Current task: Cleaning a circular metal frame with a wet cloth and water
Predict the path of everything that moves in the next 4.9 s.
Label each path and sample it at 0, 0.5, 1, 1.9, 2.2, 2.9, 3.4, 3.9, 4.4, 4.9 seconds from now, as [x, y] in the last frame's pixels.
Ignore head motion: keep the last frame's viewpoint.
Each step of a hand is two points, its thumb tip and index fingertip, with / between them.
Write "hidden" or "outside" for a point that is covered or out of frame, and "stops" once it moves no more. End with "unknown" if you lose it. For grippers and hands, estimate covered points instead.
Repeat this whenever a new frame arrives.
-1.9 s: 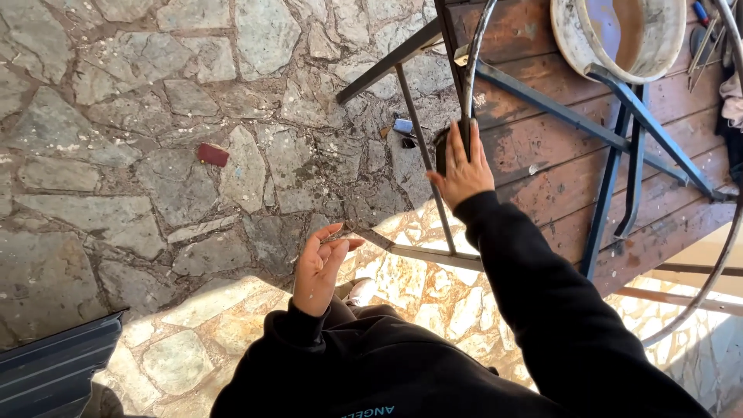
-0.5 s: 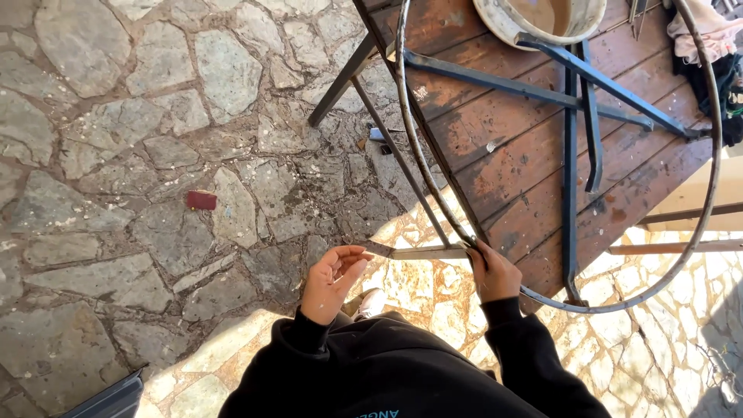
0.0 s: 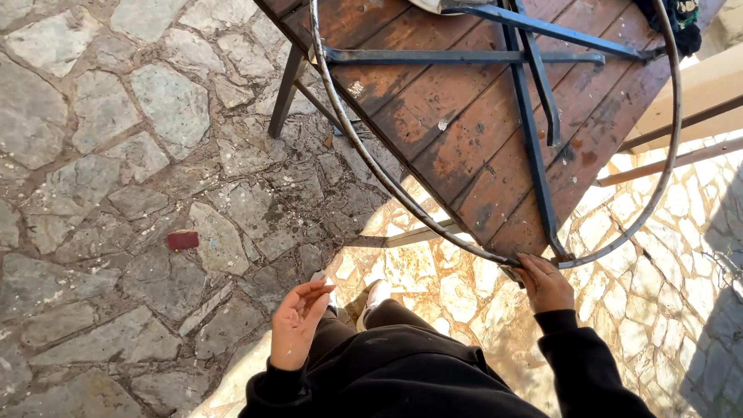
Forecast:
black scrubbing cloth: [513, 268] [430, 231] [458, 250] [509, 258] [523, 260] [511, 263] [468, 243] [343, 121] [461, 239] [344, 124]
left hand: [325, 301]/[324, 285] [355, 300]/[351, 284] [436, 328]/[427, 309] [468, 363]/[454, 346] [473, 362]/[461, 346] [487, 348]/[476, 332] [425, 358]/[415, 346] [326, 371]/[318, 358] [289, 325]/[286, 311] [244, 298]/[234, 284]
right hand: [515, 269]/[517, 254] [431, 228]/[428, 215] [453, 243]/[449, 235] [518, 261]/[511, 255] [531, 263]/[528, 253] [509, 266]/[507, 250] [466, 244]/[463, 228] [338, 105]/[351, 105] [463, 243]/[463, 226] [338, 110]/[353, 106]

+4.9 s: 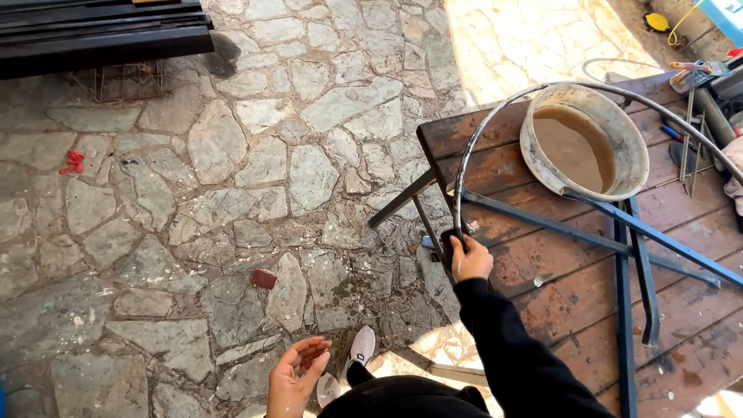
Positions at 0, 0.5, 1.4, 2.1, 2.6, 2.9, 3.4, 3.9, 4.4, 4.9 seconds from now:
black scrubbing cloth: [452, 247] [475, 322] [481, 332] [524, 406] [488, 331] [506, 365] outside outside outside outside
left hand: [326, 357]/[322, 341] [358, 306]/[356, 291] [318, 221]/[326, 212] [332, 215]/[340, 211] [357, 228]/[365, 226] [353, 222]/[361, 218] [385, 238]/[391, 235] [416, 262]/[431, 246] [436, 278]/[456, 260] [443, 290]/[457, 280]
right hand: [452, 236]/[463, 237] [474, 327]/[483, 310] [480, 350]/[479, 324] [507, 380]/[524, 391] [454, 304]/[496, 320] [463, 327]/[508, 353] [523, 369]/outside [533, 389]/outside outside outside

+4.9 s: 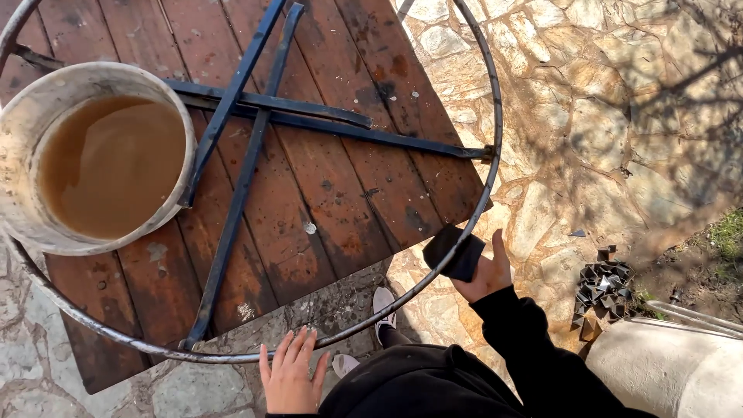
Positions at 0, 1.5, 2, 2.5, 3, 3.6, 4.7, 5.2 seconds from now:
black scrubbing cloth: [454, 253] [460, 253] [400, 309] [400, 306] [327, 348] [305, 346] [298, 349] [255, 370]
left hand: [327, 353]/[314, 333] [318, 355]/[307, 340] [264, 367]/[256, 346] [218, 394]/[212, 371] [198, 409]/[191, 385] outside/[174, 397] outside/[172, 407] [218, 404]/[214, 379]
right hand: [500, 231]/[448, 232] [507, 229]/[459, 230] [449, 286]/[402, 287] [443, 302]/[405, 284] [371, 338]/[329, 330] [340, 333]/[311, 323] [334, 338]/[302, 324] [284, 344]/[260, 352]

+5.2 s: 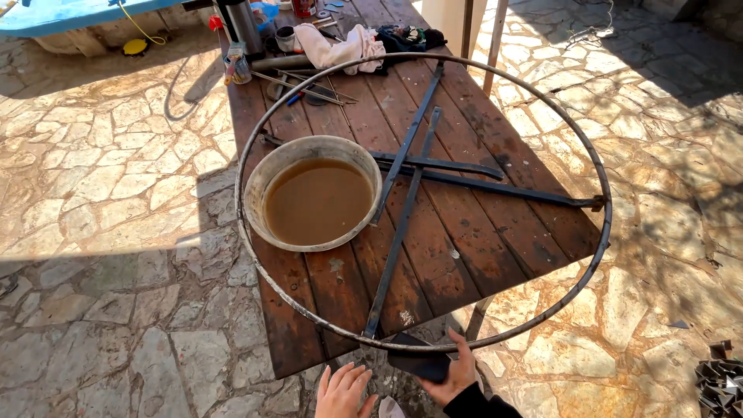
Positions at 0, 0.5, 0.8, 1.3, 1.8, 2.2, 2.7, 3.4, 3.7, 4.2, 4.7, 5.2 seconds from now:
black scrubbing cloth: [419, 356] [512, 330] [535, 326] [532, 318] [585, 278] [599, 257] [575, 281] [568, 290] [609, 236] [585, 292] [612, 263] [598, 273]
left hand: [379, 394]/[372, 372] [401, 372]/[390, 355] [402, 378]/[395, 353] [436, 365]/[427, 342] [461, 368]/[449, 344] [481, 359]/[469, 335] [501, 355]/[489, 333] [491, 339]/[484, 318] [485, 344]/[477, 323] [485, 345]/[478, 323] [477, 347]/[470, 327] [484, 330]/[476, 308]
right hand: [449, 329]/[419, 344] [545, 317]/[516, 314] [571, 314]/[528, 307] [562, 299]/[522, 301] [565, 269]/[580, 267] [575, 260]/[605, 250] [553, 293]/[581, 273] [542, 315]/[569, 279] [597, 229]/[588, 229] [628, 276]/[581, 278] [656, 248]/[615, 249] [637, 249]/[588, 260]

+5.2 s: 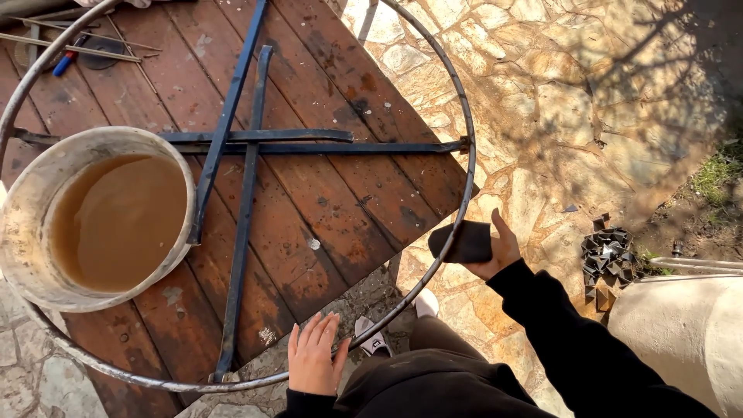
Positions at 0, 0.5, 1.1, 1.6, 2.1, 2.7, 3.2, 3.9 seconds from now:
black scrubbing cloth: [461, 242] [482, 184] [479, 166] [494, 171] [474, 182] [467, 220] [477, 232] [478, 224]
left hand: [347, 339]/[337, 316] [396, 307]/[382, 288] [422, 299]/[403, 286] [427, 293]/[408, 281] [416, 308]/[397, 296] [396, 326]/[379, 313] [383, 344]/[366, 329] [382, 358]/[365, 343]
right hand: [494, 211]/[453, 226] [513, 152]/[479, 166] [498, 132]/[466, 150] [516, 134]/[492, 155] [490, 146]/[468, 166] [479, 184]/[455, 198] [496, 194]/[466, 214] [495, 189]/[465, 207]

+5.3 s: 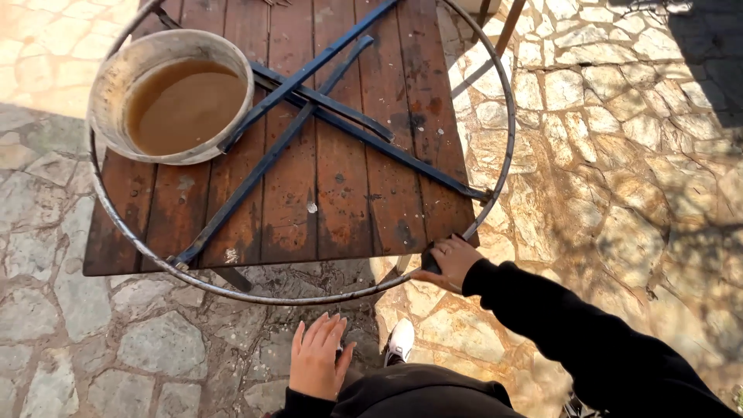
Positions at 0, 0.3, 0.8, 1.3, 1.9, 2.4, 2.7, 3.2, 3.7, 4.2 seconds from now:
black scrubbing cloth: [433, 259] [440, 258] [442, 255] [419, 252] [391, 274] [439, 259] [436, 270] [446, 270] [442, 279] [432, 273]
left hand: [351, 344]/[345, 322] [357, 346]/[344, 326] [327, 346]/[317, 324] [271, 332]/[267, 309] [266, 326]/[266, 302] [276, 325]/[277, 301] [291, 318]/[292, 295] [316, 316]/[316, 293] [326, 324]/[322, 302] [317, 331]/[312, 311]
right hand: [414, 276]/[429, 248] [422, 278]/[445, 261] [419, 261]/[454, 266] [391, 263]/[426, 236] [367, 275]/[412, 265] [453, 252]/[454, 245] [481, 261]/[441, 252] [490, 250]/[452, 251] [485, 253]/[443, 262] [467, 246]/[435, 251]

